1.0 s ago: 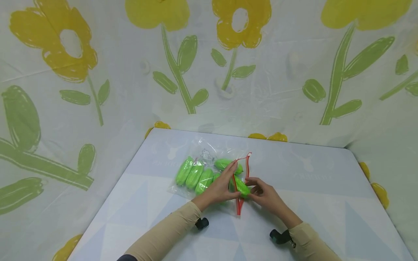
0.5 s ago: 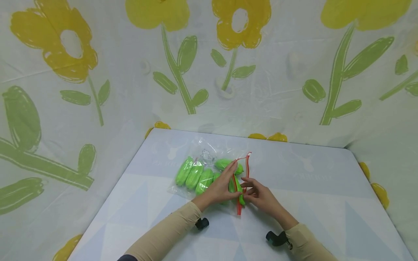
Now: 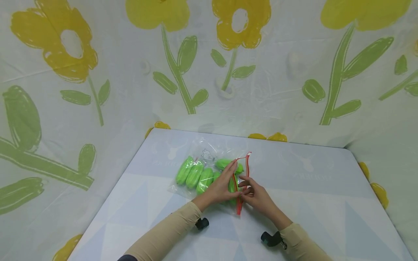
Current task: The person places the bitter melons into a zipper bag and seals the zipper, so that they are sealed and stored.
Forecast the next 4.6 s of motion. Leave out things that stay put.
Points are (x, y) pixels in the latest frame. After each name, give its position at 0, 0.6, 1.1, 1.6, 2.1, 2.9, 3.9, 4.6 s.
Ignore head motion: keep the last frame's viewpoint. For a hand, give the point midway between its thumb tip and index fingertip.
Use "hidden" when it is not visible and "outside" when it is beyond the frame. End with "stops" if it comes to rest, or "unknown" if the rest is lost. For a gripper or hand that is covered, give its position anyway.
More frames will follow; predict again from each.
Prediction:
left hand: (239, 178) (239, 179) (240, 179) (238, 173) (237, 167) (249, 156) (251, 153) (248, 150)
right hand: (237, 187) (238, 187) (245, 185) (252, 180) (256, 168) (252, 157) (250, 155) (249, 159)

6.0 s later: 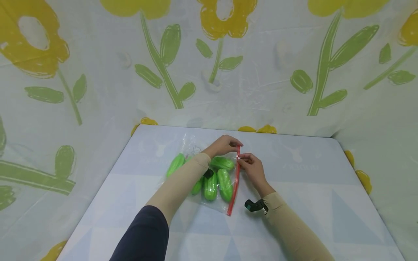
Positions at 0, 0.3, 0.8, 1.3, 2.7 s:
right hand: (237, 159) (238, 158) (235, 165) (234, 180) (240, 201)

